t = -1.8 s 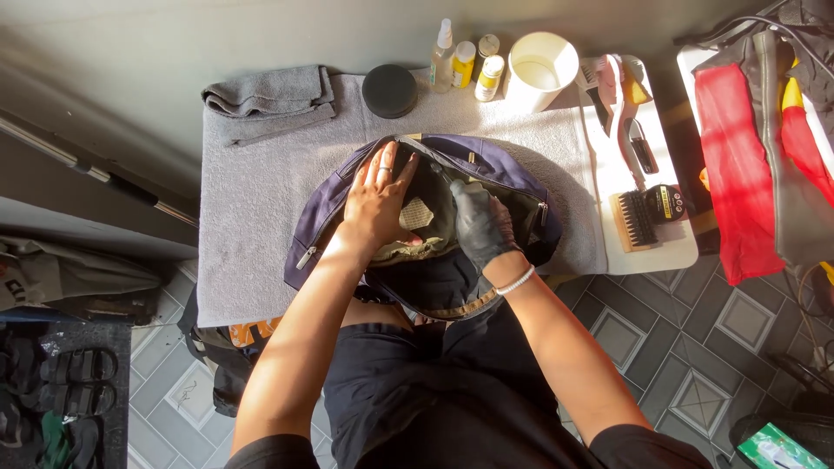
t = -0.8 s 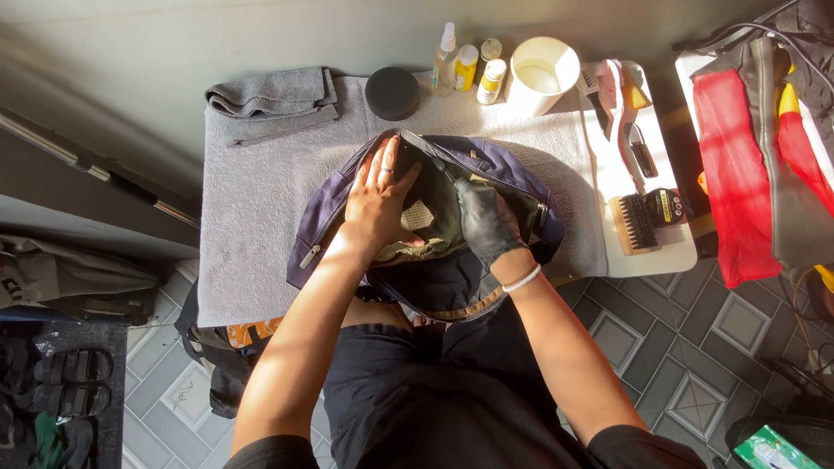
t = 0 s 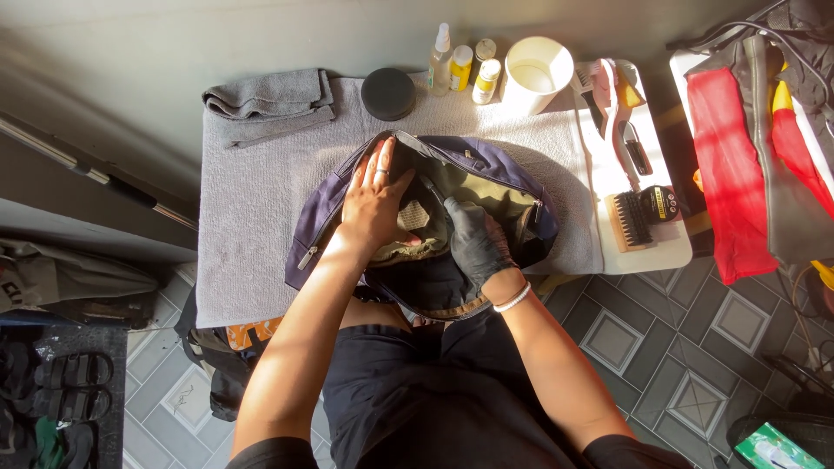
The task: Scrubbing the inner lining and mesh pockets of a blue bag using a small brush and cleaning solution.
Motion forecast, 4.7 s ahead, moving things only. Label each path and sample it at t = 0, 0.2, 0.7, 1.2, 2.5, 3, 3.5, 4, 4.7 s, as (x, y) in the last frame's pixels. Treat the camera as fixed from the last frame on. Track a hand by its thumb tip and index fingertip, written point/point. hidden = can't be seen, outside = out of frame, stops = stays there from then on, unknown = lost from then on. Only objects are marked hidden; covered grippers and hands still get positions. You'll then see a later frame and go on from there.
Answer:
small black toothbrush: (446, 202) (453, 233) (436, 210) (484, 175) (464, 191) (446, 230) (471, 179) (469, 230) (456, 214)
left hand: (420, 251)/(413, 172) (422, 251)/(414, 172) (416, 251)/(411, 154) (442, 243)/(422, 166) (441, 241)/(418, 164) (440, 237)/(425, 160) stops
right hand: (446, 222)/(444, 205) (454, 247)/(451, 240) (450, 227)/(437, 207) (481, 188)/(480, 171) (466, 205)/(466, 204) (459, 247)/(454, 237) (471, 199)/(469, 182) (473, 255)/(474, 250) (464, 233)/(458, 221)

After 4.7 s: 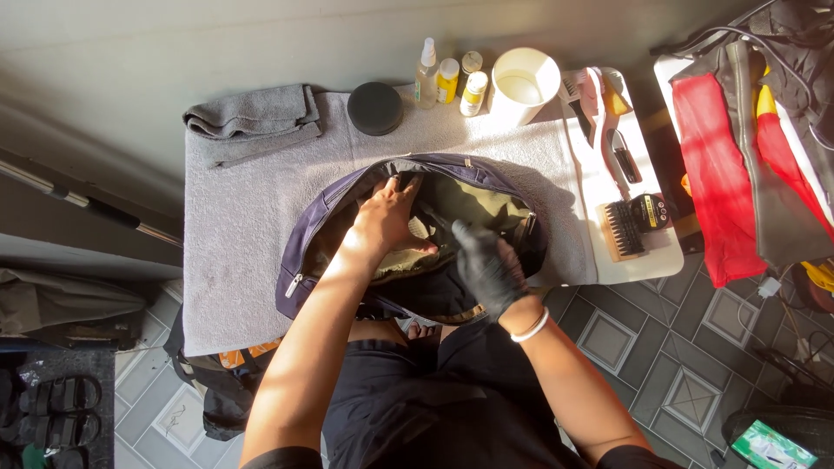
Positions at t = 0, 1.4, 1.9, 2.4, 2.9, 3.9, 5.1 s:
small black toothbrush: (450, 227) (552, 81) (552, 94) (488, 209) (448, 215) (469, 185) (446, 227)
right hand: (458, 245)/(452, 233) (558, 81)/(563, 87) (560, 100)/(556, 108) (498, 223)/(491, 209) (456, 242)/(449, 221) (468, 211)/(462, 179) (448, 257)/(441, 238)

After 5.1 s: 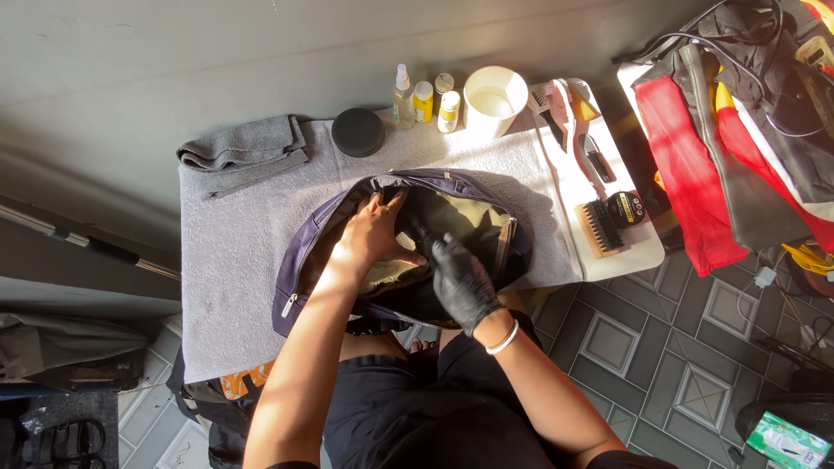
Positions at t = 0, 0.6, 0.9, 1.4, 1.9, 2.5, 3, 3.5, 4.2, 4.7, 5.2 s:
small black toothbrush: (431, 237) (458, 226) (423, 250) (461, 233) (444, 245) (428, 259) (469, 209) (463, 232) (464, 208) (464, 223) (457, 215)
left hand: (425, 269)/(402, 190) (426, 270)/(401, 190) (428, 268)/(402, 189) (428, 269)/(400, 190) (425, 269)/(399, 192) (425, 269)/(400, 192) (443, 261)/(409, 199) (444, 265)/(409, 202) (449, 261)/(413, 202) (445, 265)/(413, 201) (447, 259)/(421, 204)
right hand: (435, 266)/(427, 248) (459, 249)/(449, 230) (434, 281)/(423, 260) (459, 255)/(453, 228) (453, 272)/(441, 250) (437, 280)/(431, 263) (475, 213)/(471, 206) (465, 231)/(465, 227) (462, 211)/(464, 211) (476, 223)/(463, 205) (466, 227)/(447, 201)

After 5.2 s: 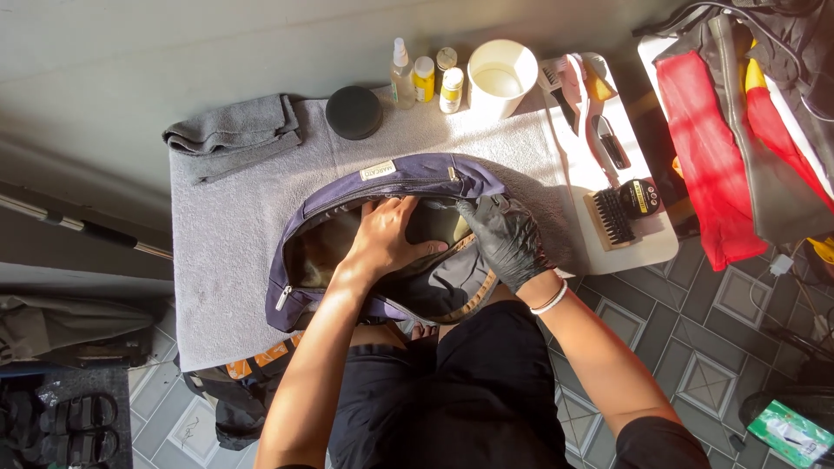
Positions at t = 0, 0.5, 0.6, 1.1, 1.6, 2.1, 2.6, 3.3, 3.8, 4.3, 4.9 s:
small black toothbrush: (456, 206) (459, 226) (462, 232) (456, 204) (463, 238) (457, 197) (477, 230) (474, 212) (472, 193) (482, 224) (471, 207)
left hand: (445, 252)/(420, 192) (446, 250)/(419, 193) (448, 251)/(419, 191) (443, 251)/(422, 187) (446, 252)/(423, 183) (447, 253)/(428, 176) stops
right hand: (466, 219)/(445, 191) (468, 251)/(470, 230) (469, 262)/(475, 245) (456, 227)/(462, 212) (465, 261)/(475, 250) (470, 224)/(461, 213) (486, 249)/(495, 239) (479, 239)/(486, 232) (480, 218)/(482, 210) (494, 258)/(499, 234) (478, 239)/(476, 216)

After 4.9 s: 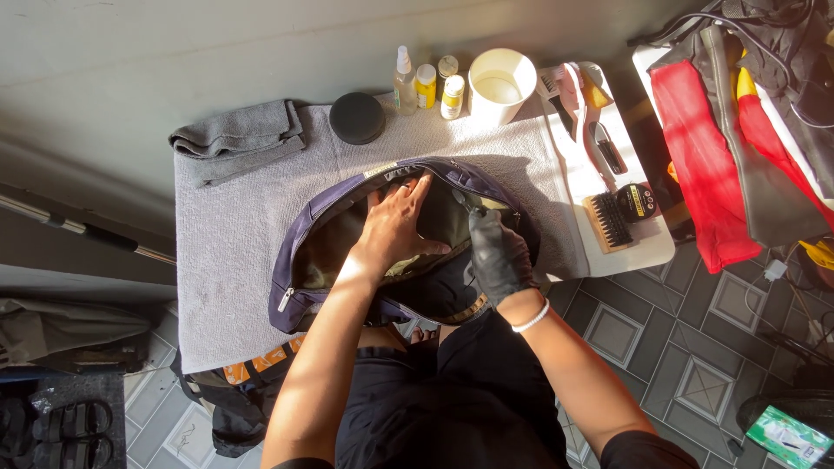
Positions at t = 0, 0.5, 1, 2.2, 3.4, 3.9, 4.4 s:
small black toothbrush: (472, 210) (479, 231) (443, 247) (377, 257) (515, 72) (525, 86) (427, 198)
left hand: (445, 256)/(428, 173) (446, 256)/(425, 175) (400, 268)/(370, 216) (308, 301)/(278, 266) (299, 280)/(281, 267) (310, 284)/(281, 262) (304, 288)/(277, 261)
right hand: (479, 242)/(477, 218) (479, 251)/(479, 235) (436, 256)/(446, 241) (384, 270)/(389, 254) (528, 72)/(526, 83) (534, 101)/(533, 100) (441, 214)/(434, 206)

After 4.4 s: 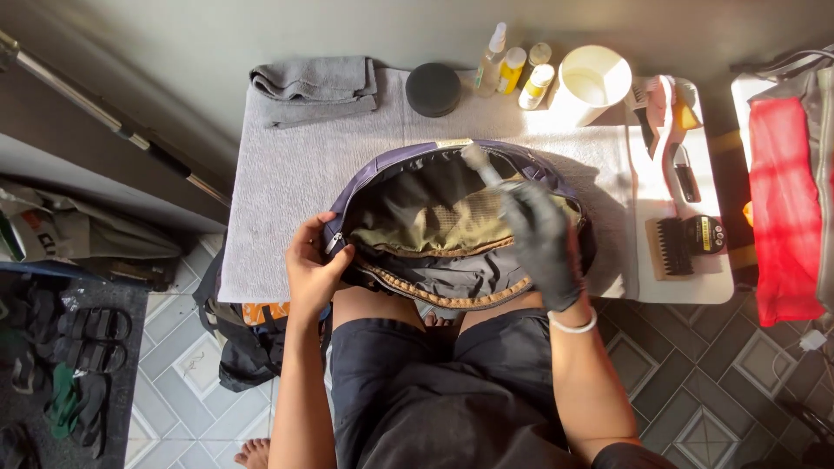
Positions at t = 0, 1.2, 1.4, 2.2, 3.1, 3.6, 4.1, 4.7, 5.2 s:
small black toothbrush: (496, 184) (431, 234) (433, 236) (439, 240) (429, 222) (429, 232) (446, 226) (456, 227) (468, 218)
left hand: (353, 247)/(333, 214) (397, 294)/(391, 258) (399, 294)/(391, 261) (399, 295)/(404, 259) (403, 295)/(406, 258) (403, 294)/(406, 257) (402, 294)/(407, 256) (408, 293)/(428, 255) (416, 286)/(429, 257)
right hand: (508, 202)/(501, 193) (449, 239)/(443, 219) (442, 239)/(437, 225) (447, 244)/(445, 240) (436, 227)/(436, 228) (429, 240)/(426, 238) (455, 231)/(449, 229) (460, 234)/(455, 234) (468, 224)/(466, 219)

